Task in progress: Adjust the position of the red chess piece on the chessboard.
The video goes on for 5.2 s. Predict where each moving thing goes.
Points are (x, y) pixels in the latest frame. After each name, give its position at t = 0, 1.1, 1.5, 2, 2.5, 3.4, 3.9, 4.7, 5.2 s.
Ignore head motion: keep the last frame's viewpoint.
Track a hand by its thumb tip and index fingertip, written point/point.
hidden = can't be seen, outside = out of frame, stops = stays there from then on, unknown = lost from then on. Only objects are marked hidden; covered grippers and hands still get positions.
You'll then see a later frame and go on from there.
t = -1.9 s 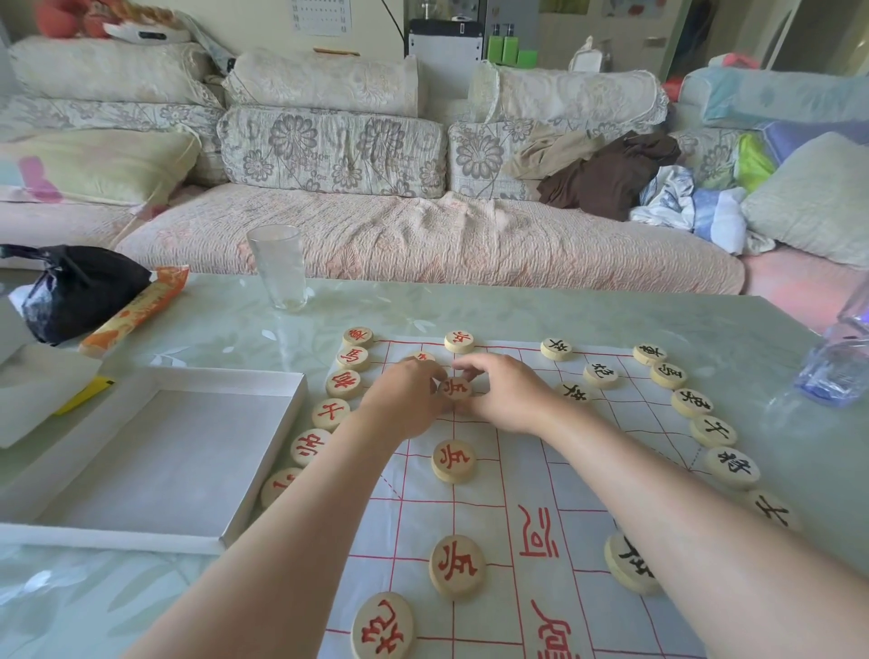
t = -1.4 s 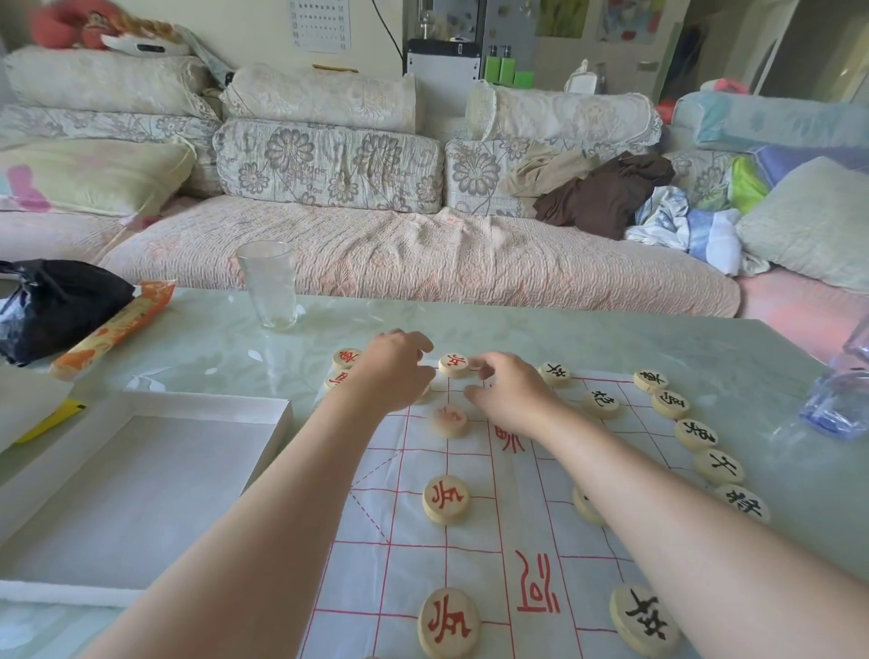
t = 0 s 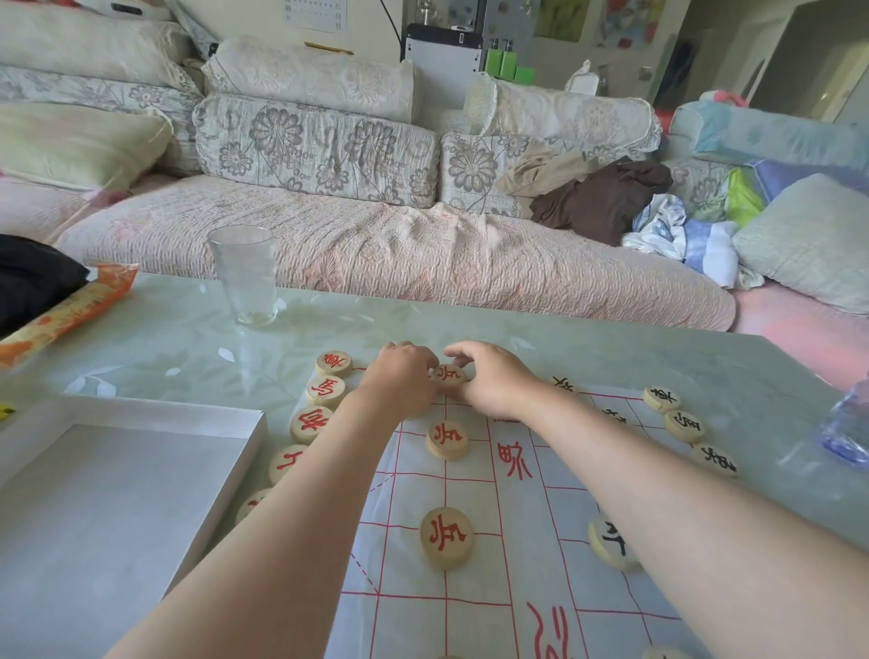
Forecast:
left hand: (442, 378)/(434, 354) (376, 397)/(398, 371) (403, 396)/(402, 390) (404, 408)/(398, 370) (372, 462)/(374, 431) outside outside outside outside
right hand: (440, 382)/(446, 345) (385, 401)/(403, 377) (399, 404)/(403, 376) (403, 408)/(403, 362) (388, 517)/(372, 473) outside outside outside outside

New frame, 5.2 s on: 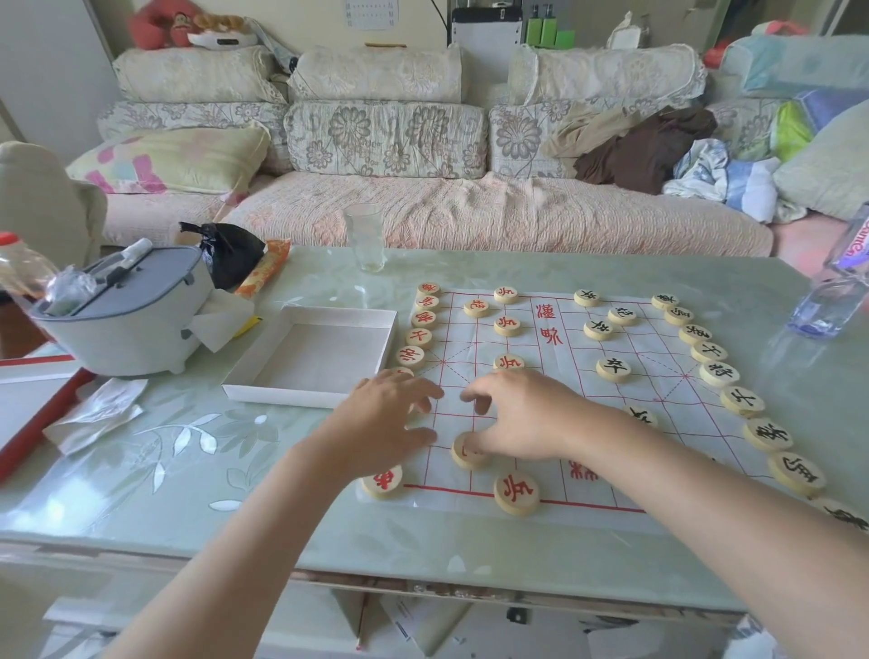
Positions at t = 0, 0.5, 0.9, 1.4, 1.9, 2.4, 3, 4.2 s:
left hand: (439, 429)/(444, 393) (356, 477)/(374, 445) (364, 491)/(373, 452) (368, 457)/(363, 433) (360, 435)/(374, 432) (365, 436)/(381, 431) (382, 451)/(383, 426) (364, 496)/(371, 458)
right hand: (464, 436)/(459, 391) (361, 486)/(408, 472) (369, 481)/(385, 455) (392, 435)/(395, 418) (389, 441)/(364, 407) (375, 447)/(371, 412) (386, 445)/(381, 425) (371, 497)/(388, 461)

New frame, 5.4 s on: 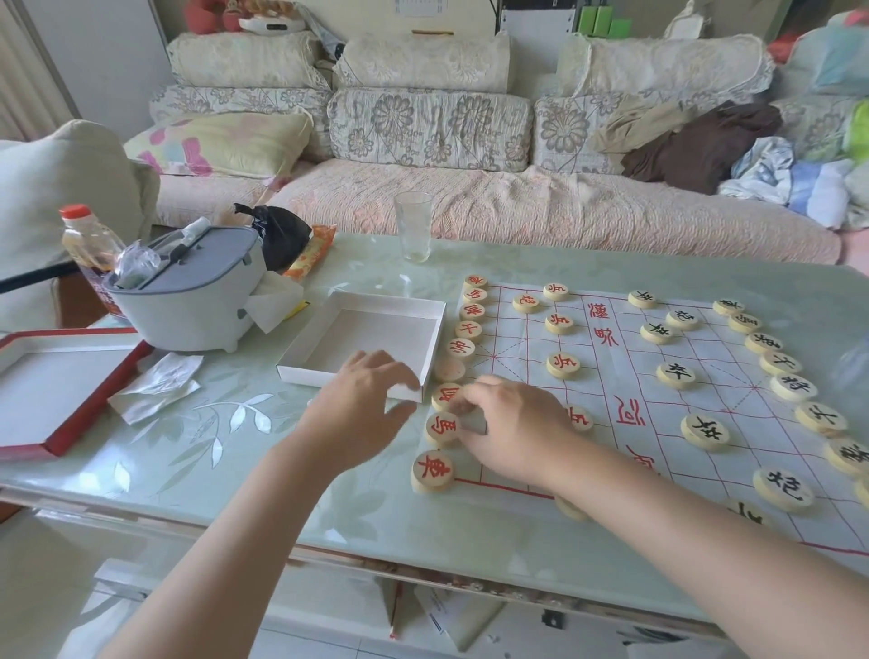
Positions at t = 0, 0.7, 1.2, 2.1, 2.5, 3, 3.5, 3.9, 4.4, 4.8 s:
left hand: (417, 404)/(420, 388) (390, 386)/(402, 375) (437, 405)/(445, 407) (437, 415)/(440, 409) (440, 414)/(449, 394) (444, 379)/(450, 357) (448, 370)/(463, 360) (446, 362)/(453, 361) (443, 366)/(452, 365) (435, 331)/(450, 320)
right hand: (456, 421)/(447, 405) (468, 396)/(455, 377) (461, 406)/(445, 383) (446, 403)/(459, 387) (442, 392)/(460, 379) (465, 369)/(428, 353) (463, 376)/(445, 352) (457, 373)/(447, 355) (457, 374)/(448, 356) (491, 330)/(473, 319)

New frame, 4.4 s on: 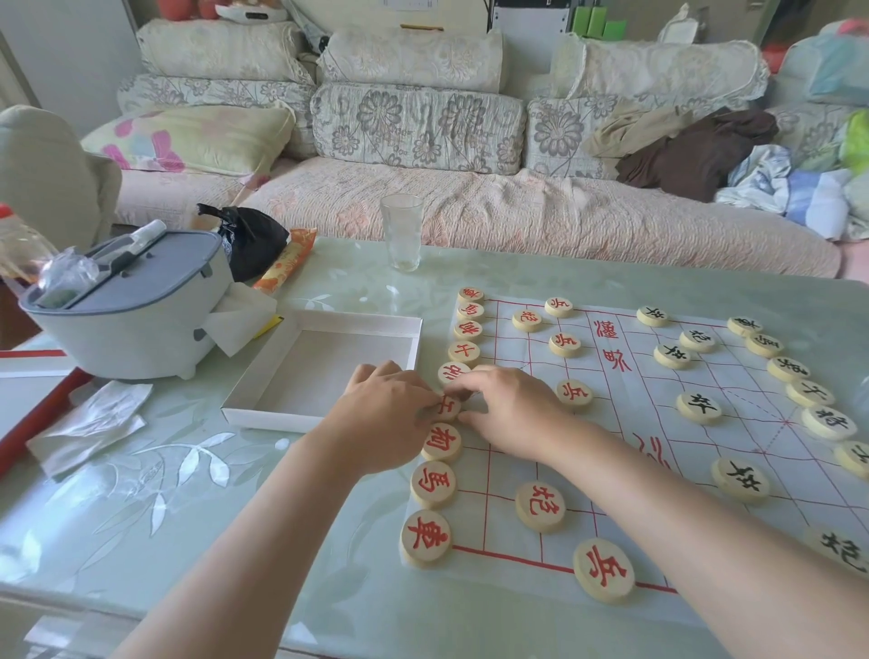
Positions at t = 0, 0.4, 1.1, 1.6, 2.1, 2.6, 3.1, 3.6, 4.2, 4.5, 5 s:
red general chess piece: (452, 374) (452, 374) (452, 374) (452, 374) (452, 374) (451, 374) (452, 371) (475, 381) (461, 373) (458, 372) (452, 374)
left hand: (438, 401)/(448, 398) (428, 358)/(446, 344) (435, 347)/(459, 341) (441, 346)/(456, 337) (438, 341)/(452, 334) (449, 358)/(448, 353) (424, 359)/(434, 349) (437, 360)/(457, 357) (456, 367)/(457, 356) (465, 369)/(460, 358) (463, 370)/(457, 358)
right hand: (454, 409)/(442, 386) (492, 354)/(471, 341) (471, 355)/(454, 332) (469, 352)/(447, 338) (481, 345)/(472, 330) (455, 384)/(452, 365) (473, 373)/(429, 358) (500, 392)/(455, 362) (457, 379)/(464, 359) (470, 369)/(467, 346) (458, 353)/(432, 333)

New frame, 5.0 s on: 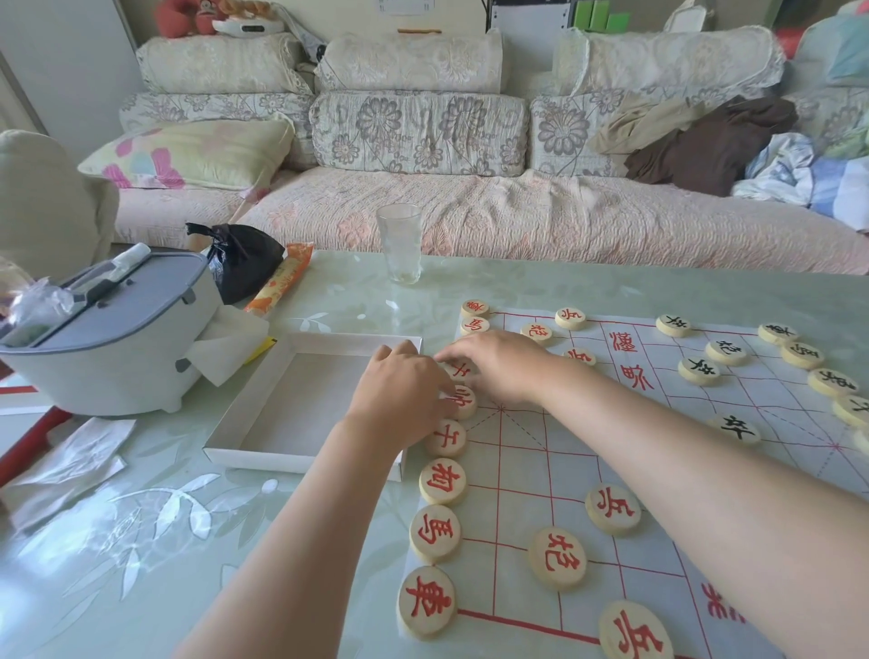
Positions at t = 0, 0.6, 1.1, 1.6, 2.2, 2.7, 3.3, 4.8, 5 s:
left hand: (466, 397)/(460, 383) (458, 390)/(456, 372) (448, 367)/(463, 351) (450, 361)/(461, 348) (444, 327)/(473, 335) (444, 334)/(478, 339) (463, 341)/(467, 332) (449, 321)/(470, 310) (450, 319)/(466, 309)
right hand: (462, 375)/(433, 353) (464, 414)/(456, 393) (480, 369)/(471, 352) (490, 351)/(482, 339) (479, 347)/(461, 339) (496, 343)/(479, 333) (461, 350)/(470, 338) (462, 329)/(461, 317) (468, 320)/(462, 306)

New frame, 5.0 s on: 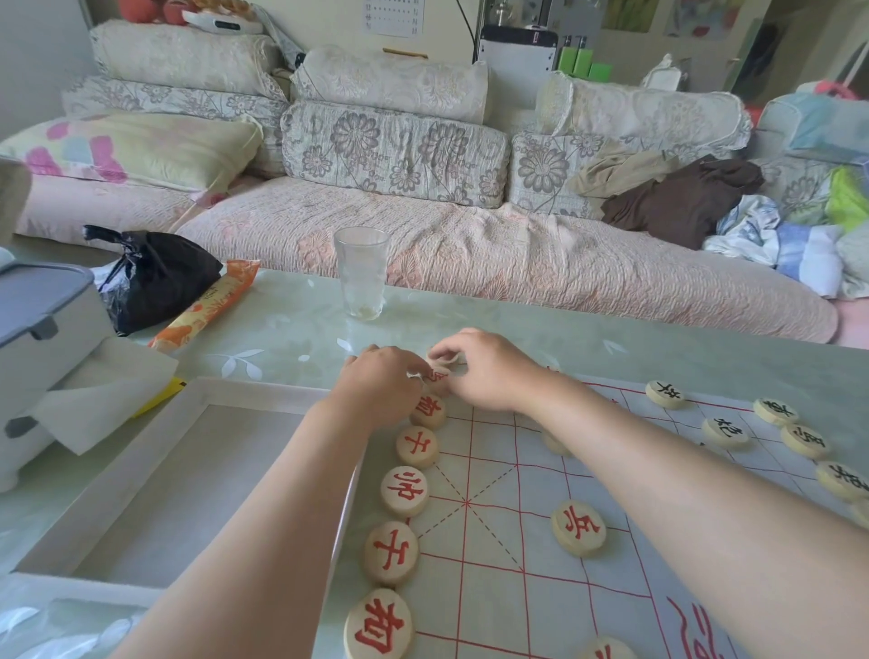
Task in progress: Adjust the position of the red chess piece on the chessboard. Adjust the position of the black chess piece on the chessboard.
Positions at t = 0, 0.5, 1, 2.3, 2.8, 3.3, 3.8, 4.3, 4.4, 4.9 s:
red chariot chess piece: hidden (442, 352) (453, 347) hidden (463, 365) stops
left hand: (412, 373)/(432, 361) (407, 345)/(432, 349) (409, 353)/(436, 351) (476, 345)/(488, 349) (719, 576)/(725, 587) outside outside outside outside outside
right hand: (434, 375)/(428, 357) (450, 358)/(423, 349) (457, 353)/(436, 338) (511, 354)/(497, 340) (802, 629)/(748, 580) outside outside outside outside outside

